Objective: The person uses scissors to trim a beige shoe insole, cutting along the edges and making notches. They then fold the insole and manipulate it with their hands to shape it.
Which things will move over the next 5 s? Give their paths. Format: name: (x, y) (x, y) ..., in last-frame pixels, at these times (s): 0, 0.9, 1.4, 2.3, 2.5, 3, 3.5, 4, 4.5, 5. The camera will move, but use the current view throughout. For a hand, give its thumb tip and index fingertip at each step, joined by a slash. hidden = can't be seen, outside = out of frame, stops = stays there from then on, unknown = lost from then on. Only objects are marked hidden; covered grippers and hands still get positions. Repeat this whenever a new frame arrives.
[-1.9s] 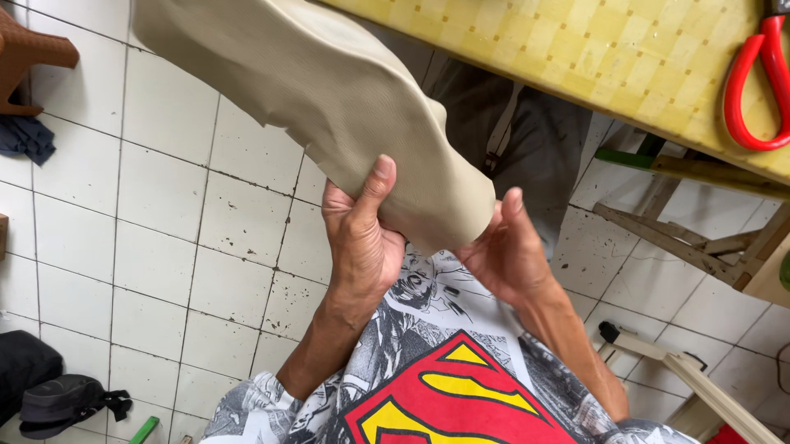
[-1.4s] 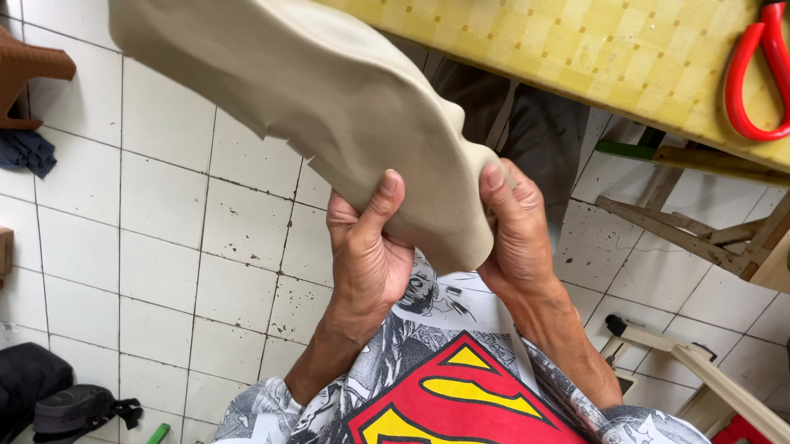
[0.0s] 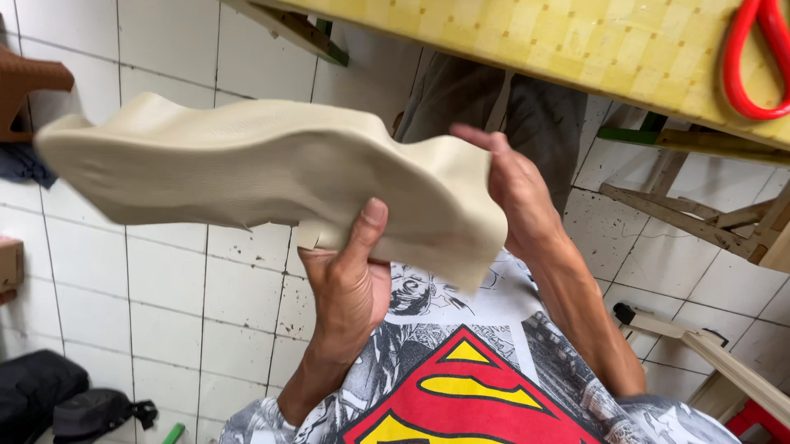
beige leather-covered shoe insole: (284, 173) (345, 182) (348, 185) (312, 218) (309, 227) (338, 163) (422, 136) (367, 151) (500, 199) (558, 201)
left hand: (375, 203)/(346, 167) (391, 196)/(378, 168) (395, 195)/(384, 168) (442, 228)/(428, 207) (442, 229)/(423, 204) (446, 204)/(435, 190) (459, 212)/(463, 197) (453, 223)/(457, 205) (487, 267)/(437, 94) (526, 217)/(515, 175)
right hand: (491, 136)/(453, 132) (472, 180)/(457, 200) (453, 173)/(433, 188) (460, 192)/(476, 182) (464, 193)/(477, 188) (474, 193)/(503, 132) (493, 194)/(490, 129) (507, 202)/(498, 128) (587, 227)/(517, 94) outside

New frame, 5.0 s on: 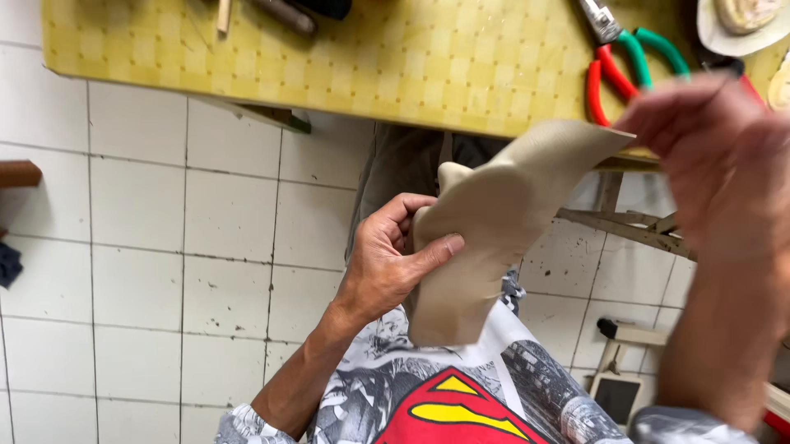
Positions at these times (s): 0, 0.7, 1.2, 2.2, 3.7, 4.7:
beige leather-covered shoe insole: (484, 228) (500, 239) (477, 261) (489, 270) (459, 254) (450, 283)
left hand: (459, 245)/(447, 211) (479, 251)/(470, 196) (481, 246)/(476, 194) (489, 275)/(455, 225) (444, 237)/(427, 190) (435, 248)/(410, 196)
right hand: (780, 128)/(649, 109) (569, 204)/(577, 210) (507, 230)/(510, 216) (512, 215)/(526, 237) (533, 183)/(488, 201) (456, 225)/(458, 244)

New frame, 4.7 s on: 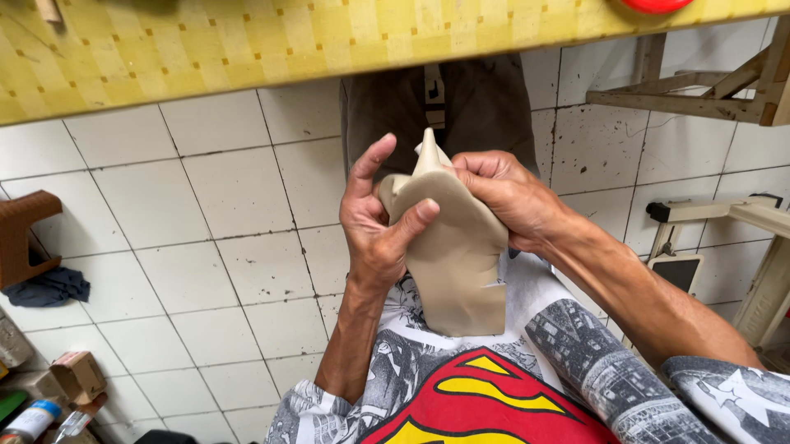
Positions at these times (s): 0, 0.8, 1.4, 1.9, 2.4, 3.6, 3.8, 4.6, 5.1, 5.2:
beige leather-covered shoe insole: (452, 241) (429, 216) (431, 218) (429, 225) (433, 228) (443, 244) (440, 237) (433, 241) (423, 224) (421, 220)
left hand: (425, 207)/(384, 150) (401, 168)/(362, 131) (410, 183)/(381, 142) (410, 189)/(380, 148) (414, 193)/(372, 144) (433, 215)/(390, 158) (428, 203)/(384, 156) (429, 211)/(373, 164) (403, 182)/(363, 151) (403, 182)/(367, 151)
right hand: (447, 171)/(454, 192) (452, 172)/(447, 183) (454, 177)/(453, 187) (449, 184)/(447, 187) (448, 167)/(437, 167) (451, 171)/(448, 178) (441, 163)/(439, 167) (444, 186)/(444, 176) (473, 199)/(444, 202) (466, 202)/(443, 206)

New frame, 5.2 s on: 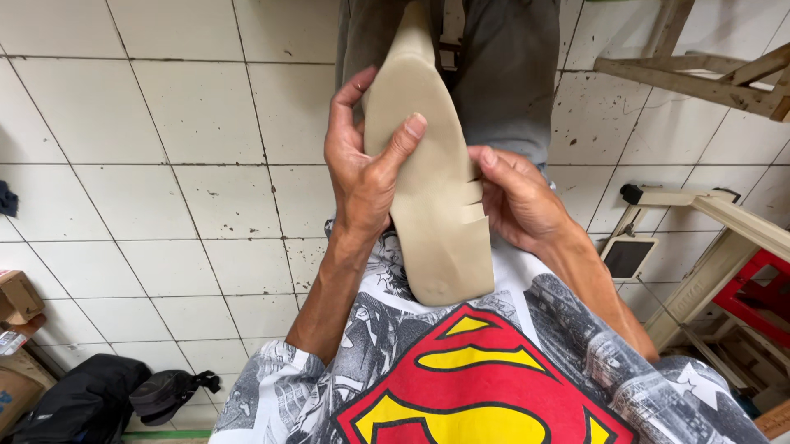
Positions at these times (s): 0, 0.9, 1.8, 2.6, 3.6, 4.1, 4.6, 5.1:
beige leather-covered shoe insole: (427, 170) (435, 169) (417, 146) (413, 152) outside outside outside outside
scissors with red and green handles: hidden hidden hidden hidden outside outside (783, 69) (697, 95)
left hand: (420, 121)/(376, 75) (405, 134)/(343, 83) (417, 163)/(406, 151) (419, 171)/(416, 161) outside (414, 3)/outside outside (421, 7)/outside
right hand: (480, 156)/(449, 158) (465, 136)/(454, 144) (445, 167)/(451, 163) (443, 173)/(448, 167) outside outside (767, 162)/(733, 98) (686, 194)/(691, 108)

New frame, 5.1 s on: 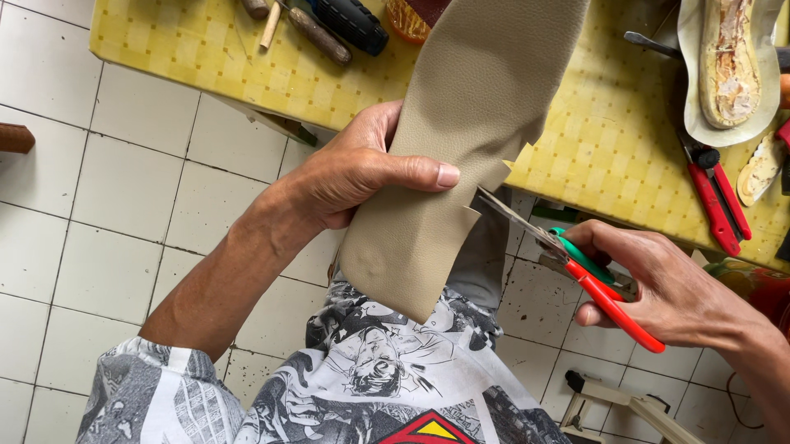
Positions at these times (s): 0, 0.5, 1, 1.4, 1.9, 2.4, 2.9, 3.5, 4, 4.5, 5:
beige leather-covered shoe insole: (457, 142) (452, 146) (451, 145) (448, 144) (444, 143) (443, 143) (440, 139) (432, 162) (434, 158) (433, 164) (413, 159)
scissors with red and green handles: (568, 259) (568, 264) (565, 261) (561, 260) (563, 257) (563, 260) (583, 274) (564, 253) (564, 248) (565, 249) (601, 196)
left hand: (451, 180)/(466, 138) (446, 184)/(462, 142) (445, 186)/(462, 145) (443, 185)/(461, 142) (441, 185)/(454, 140) (440, 183)/(454, 137) (436, 180)/(447, 134) (421, 197)/(445, 162) (423, 195)/(444, 160) (425, 201)/(444, 164) (405, 190)/(430, 162)
right hand: (569, 314)/(571, 271) (570, 314)/(558, 278) (564, 303)/(564, 275) (563, 302)/(565, 276) (563, 301)/(570, 270) (567, 303)/(572, 273) (587, 301)/(575, 298) (566, 296)/(547, 254) (566, 289)/(568, 260) (564, 294)/(575, 260) (601, 239)/(567, 208)

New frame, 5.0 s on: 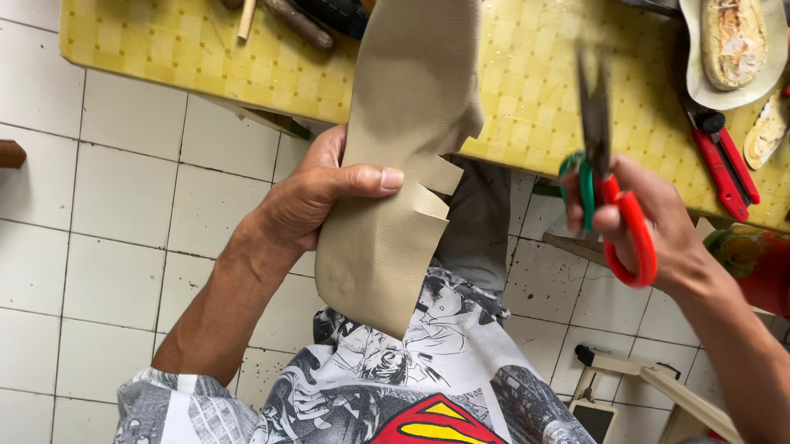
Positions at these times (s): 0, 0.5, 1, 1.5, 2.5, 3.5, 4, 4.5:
beige leather-covered shoe insole: (401, 148) (418, 153) (426, 161) (419, 151) (406, 165) (417, 168) (420, 167) (418, 157)
scissors with red and green handles: (600, 173) (562, 106) (555, 101) (538, 116) (527, 275) (525, 271) (524, 269) (561, 258)
left hand: (394, 182)/(420, 150) (420, 192)/(431, 150) (435, 201)/(454, 159) (415, 152)/(441, 146) (395, 151)/(421, 141) (406, 169)/(428, 163) (407, 166)/(428, 156) (409, 158)/(428, 138)
right hand: (602, 217)/(565, 187) (472, 174)/(497, 123) (464, 158)/(496, 119) (465, 174)/(470, 129) (557, 311)/(532, 299) (540, 289)/(523, 291) (527, 307)/(537, 287) (559, 296)/(555, 275)

